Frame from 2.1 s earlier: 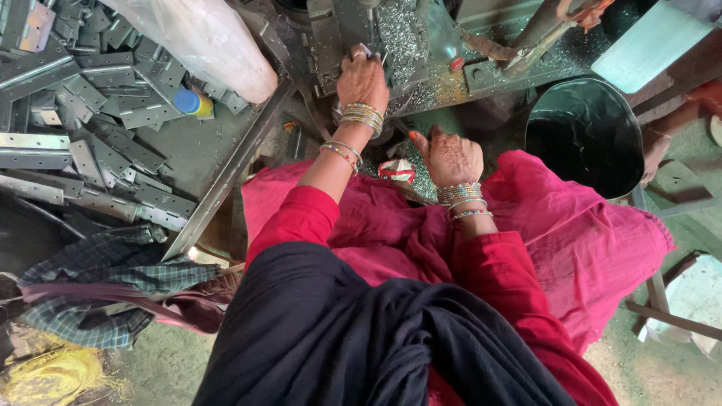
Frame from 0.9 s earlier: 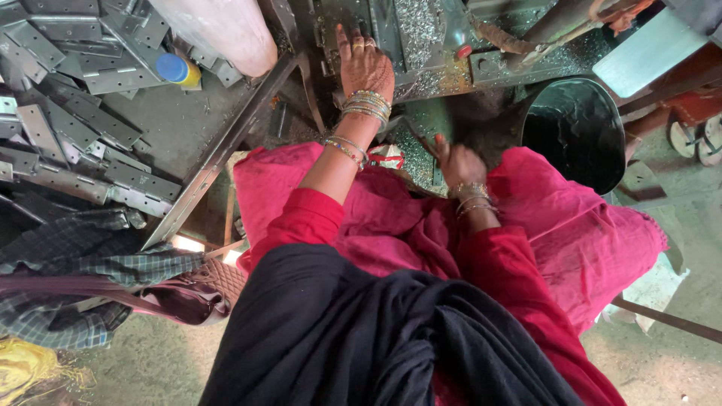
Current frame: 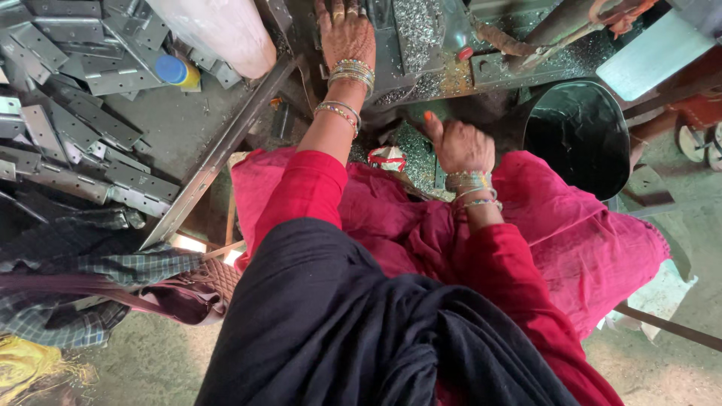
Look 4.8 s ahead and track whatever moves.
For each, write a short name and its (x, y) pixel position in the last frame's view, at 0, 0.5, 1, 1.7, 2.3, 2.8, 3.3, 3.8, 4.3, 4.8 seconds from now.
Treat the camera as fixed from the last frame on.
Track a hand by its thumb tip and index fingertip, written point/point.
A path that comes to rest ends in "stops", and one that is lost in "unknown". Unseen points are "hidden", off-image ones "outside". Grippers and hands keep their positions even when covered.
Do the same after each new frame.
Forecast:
metal machine lever: (415, 122) (402, 125) (397, 121) (402, 120) (403, 120) (401, 117) (403, 112) (399, 105) (405, 101) (405, 103)
steel hinge: (350, 3) (324, 57) (55, 176) (17, 172) hidden hidden hidden hidden hidden hidden
steel hinge: hidden hidden hidden hidden (91, 171) (108, 182) (348, 43) (354, 25) (356, 10) (352, 5)
left hand: (361, 24)/(356, 12) (330, 85)/(327, 54) (117, 176)/(56, 179) (101, 157)/(55, 158) (50, 154)/(28, 157) (93, 183)/(75, 167) (356, 83)/(362, 64) (367, 73)/(360, 54) (370, 48)/(360, 37) (369, 45)/(360, 41)
right hand: (428, 120)/(446, 140) (420, 128)/(437, 138) (412, 126)/(435, 133) (417, 123)/(439, 131) (417, 120)/(436, 131) (416, 120)/(436, 130) (416, 116)/(432, 127) (411, 109)/(434, 124) (422, 103)/(441, 122) (417, 102)/(438, 123)

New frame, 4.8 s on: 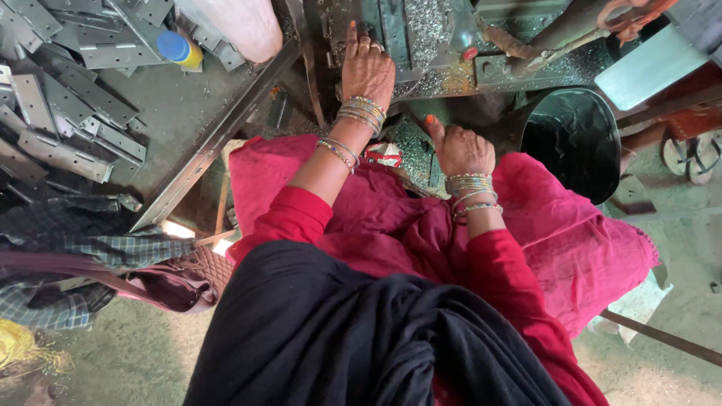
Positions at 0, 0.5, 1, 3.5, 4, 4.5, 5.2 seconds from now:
steel hinge: (370, 23) (368, 23) (363, 25) hidden hidden hidden (399, 7)
right hand: (430, 119)/(449, 140) (424, 125)/(444, 145) (425, 126)/(443, 147) (423, 142)/(443, 164) (418, 120)/(443, 143) (427, 137)/(444, 151) (428, 140)/(447, 147)

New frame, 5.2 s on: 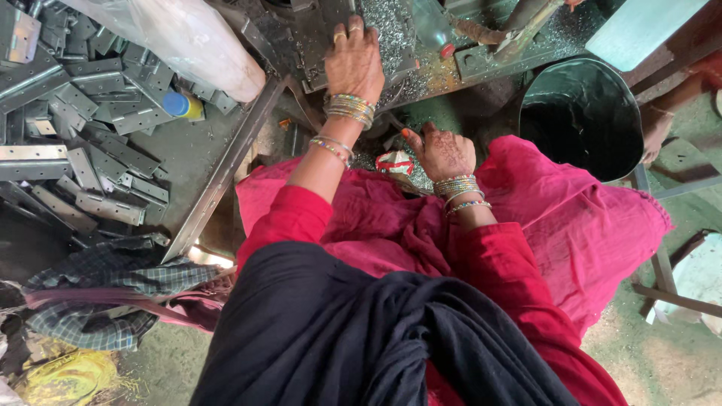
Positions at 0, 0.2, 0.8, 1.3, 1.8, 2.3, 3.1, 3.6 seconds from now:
steel hinge: (359, 20) (345, 29) (354, 55) (362, 77) (343, 49) stops
left hand: (371, 61)/(361, 34) (364, 71)/(356, 47) (351, 80)/(347, 66) (369, 107)/(355, 80) (354, 88)/(349, 74) (356, 76)/(348, 72) (359, 79)/(351, 79) (360, 80)/(353, 83)
right hand: (405, 134)/(427, 138) (407, 135)/(427, 138) (404, 135)/(426, 141) (404, 134)/(424, 142) (415, 135)/(431, 158) (407, 134)/(437, 147) (404, 129)/(429, 144) (404, 125)/(428, 142)

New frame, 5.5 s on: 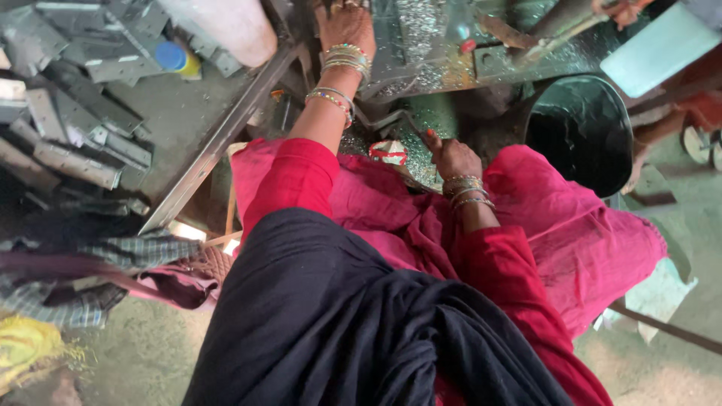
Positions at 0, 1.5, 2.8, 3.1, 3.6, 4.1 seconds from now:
metal machine lever: (415, 126) (398, 137) (404, 128) (412, 131) stops
steel hinge: hidden hidden (202, 102) (350, 48) (358, 44) (358, 34)
left hand: (362, 29)/(363, 7) (99, 143)/(97, 146) (186, 116)/(170, 95) (345, 73)/(339, 29) (365, 80)/(361, 64) (368, 77)/(363, 62)
right hand: (431, 132)/(441, 153) (409, 141)/(428, 146) (415, 139)/(436, 145) (411, 148)/(433, 147) (408, 147)/(432, 145) (411, 148)/(434, 151)

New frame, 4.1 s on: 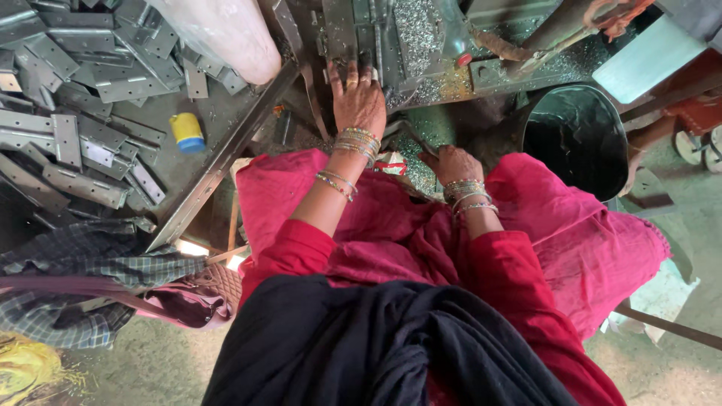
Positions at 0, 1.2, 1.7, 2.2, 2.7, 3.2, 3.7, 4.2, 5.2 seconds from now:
metal machine lever: (420, 140) (420, 141) (417, 136) (415, 127) (414, 134) (414, 134) (406, 115) (415, 132) (417, 136)
steel hinge: (368, 45) (369, 44) (370, 41) (362, 31) (358, 20) (364, 31) (369, 42) (358, 38) (395, 81)
left hand: (378, 84)/(372, 71) (377, 84)/(371, 85) (380, 84)/(373, 83) (376, 73)/(368, 69) (376, 51)/(372, 38) (361, 25)/(360, 22) (377, 83)/(370, 84) (372, 72)/(365, 70) (389, 125)/(380, 92)
right hand: (420, 151)/(442, 154) (419, 151)/(447, 160) (425, 140)/(446, 164) (424, 141)/(447, 163) (430, 137)/(450, 158) (428, 138)/(450, 160) (415, 114)/(446, 137) (422, 137)/(446, 158) (425, 143)/(450, 148)

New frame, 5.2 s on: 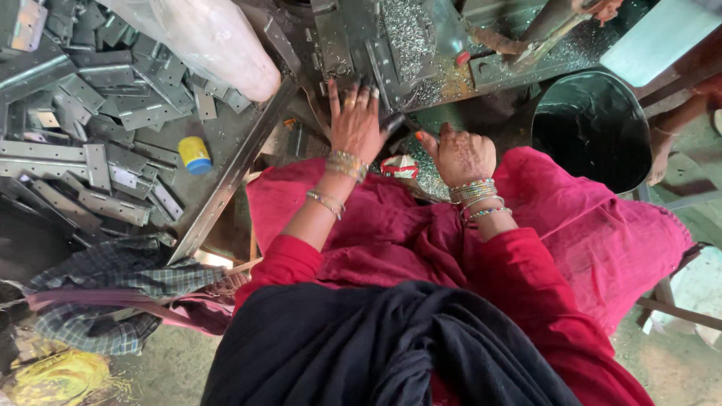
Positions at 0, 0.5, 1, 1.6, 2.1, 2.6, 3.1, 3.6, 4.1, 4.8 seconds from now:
small yellow jar with blue lid: (194, 155) (194, 155) (194, 155) (194, 155) (194, 155) (194, 155) (194, 155) (173, 156) (226, 104) (226, 104)
steel hinge: (385, 74) (368, 23) (379, 63) (365, 53) (356, 41) (358, 30) hidden hidden hidden hidden
left hand: (384, 119)/(371, 87) (382, 53)/(378, 35) (379, 93)/(368, 74) (371, 92)/(366, 81) (370, 82)/(366, 73) (366, 55)/(364, 45) unknown
right hand: (418, 133)/(446, 136) (420, 135)/(445, 139) (416, 126)/(443, 137) (427, 133)/(446, 151) (426, 136)/(446, 157) (427, 132)/(446, 153) (428, 138)/(447, 156) (417, 132)/(435, 138) (427, 131)/(444, 137) (425, 131)/(447, 139)

